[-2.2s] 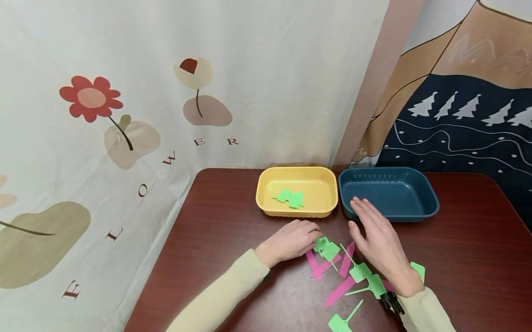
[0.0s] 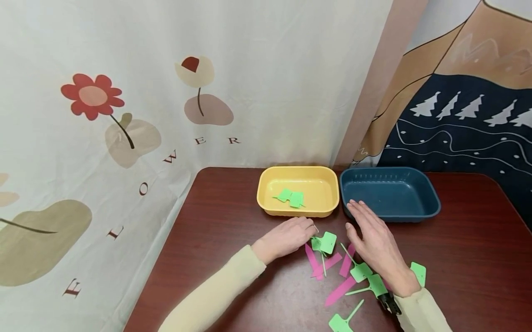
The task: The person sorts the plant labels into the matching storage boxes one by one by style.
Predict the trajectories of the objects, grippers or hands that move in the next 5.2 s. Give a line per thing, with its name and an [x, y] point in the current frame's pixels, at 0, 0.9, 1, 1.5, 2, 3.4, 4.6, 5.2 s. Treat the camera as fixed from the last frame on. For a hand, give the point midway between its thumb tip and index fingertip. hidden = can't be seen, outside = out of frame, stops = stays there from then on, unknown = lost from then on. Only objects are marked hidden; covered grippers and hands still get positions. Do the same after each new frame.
green T-shaped plant label: [327, 242] [300, 220] [297, 218] [294, 209] [296, 196] stops
left hand: [303, 235] [276, 218] [274, 216] [270, 206] [271, 194] [271, 194] [275, 194] [280, 194]
right hand: [341, 216] [321, 219] [320, 220] stops

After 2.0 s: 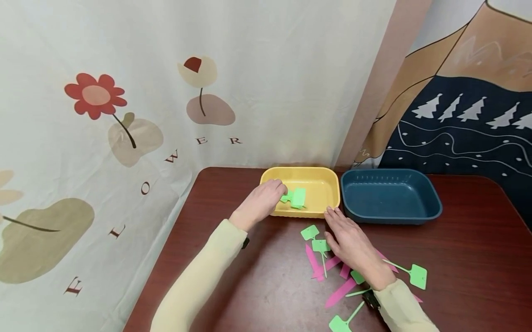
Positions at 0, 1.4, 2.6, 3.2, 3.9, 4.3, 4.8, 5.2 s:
left hand: [272, 195] [272, 195] [276, 194] [281, 194] [263, 192] stops

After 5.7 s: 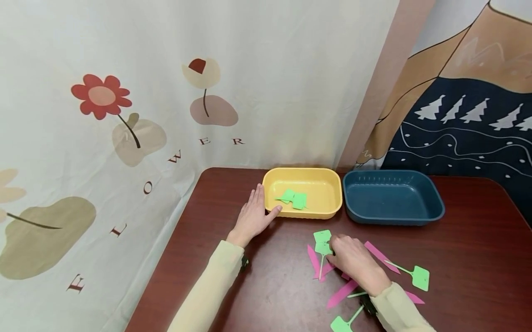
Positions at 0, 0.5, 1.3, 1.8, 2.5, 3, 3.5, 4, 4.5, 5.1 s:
green T-shaped plant label: [322, 237] [320, 241] [321, 242] [316, 234] [301, 199] stops
right hand: [326, 258] [331, 256] [332, 259] [326, 245] [309, 207] [300, 197] [297, 199] [298, 194] [320, 209] [353, 230]

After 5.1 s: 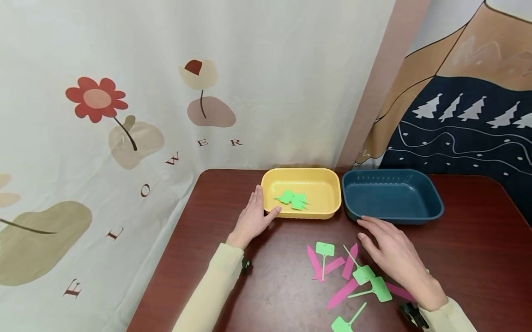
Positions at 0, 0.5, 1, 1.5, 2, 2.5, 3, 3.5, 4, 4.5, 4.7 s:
green T-shaped plant label: [362, 272] [362, 272] [362, 272] [360, 275] [360, 275] [357, 261] [357, 260] [352, 244] [318, 210] [298, 199] [295, 202]
right hand: [352, 230] [368, 242] [350, 255] [341, 258] [344, 256] [346, 257] [345, 257] [337, 241] [307, 209] [285, 197] [282, 197]

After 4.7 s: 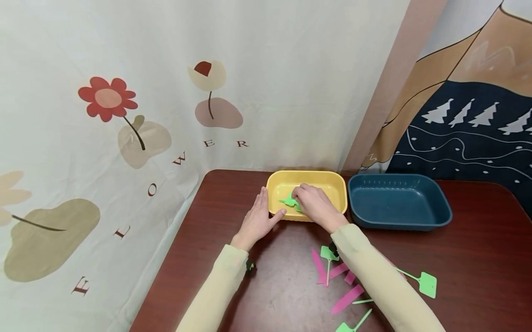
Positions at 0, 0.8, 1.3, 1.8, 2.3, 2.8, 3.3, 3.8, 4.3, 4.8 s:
yellow storage box: [307, 196] [307, 196] [307, 196] [307, 196] [307, 196] [307, 196] [298, 196] stops
dark blue storage box: [400, 201] [400, 201] [400, 201] [400, 201] [400, 201] [397, 200] [385, 201] stops
right hand: [288, 199] [285, 198] [300, 194] [348, 200] [414, 196] [425, 203] [413, 206] [413, 201] [411, 201] unknown

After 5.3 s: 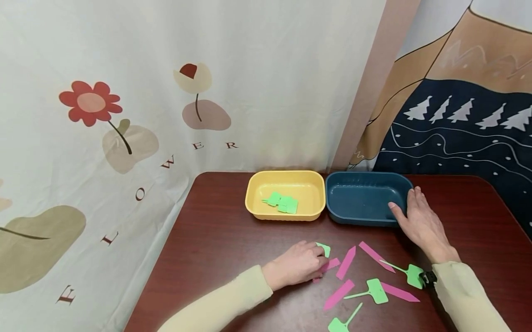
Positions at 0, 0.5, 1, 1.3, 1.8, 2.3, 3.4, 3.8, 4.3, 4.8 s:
pink pointed plant label: [329, 266] [325, 260] [326, 261] [325, 262] [332, 258] [332, 242] [355, 205] [355, 208] [354, 215] [354, 215]
left hand: [316, 270] [307, 262] [308, 261] [309, 259] [316, 255] [324, 241] [343, 204] [345, 206] [348, 204] [338, 213]

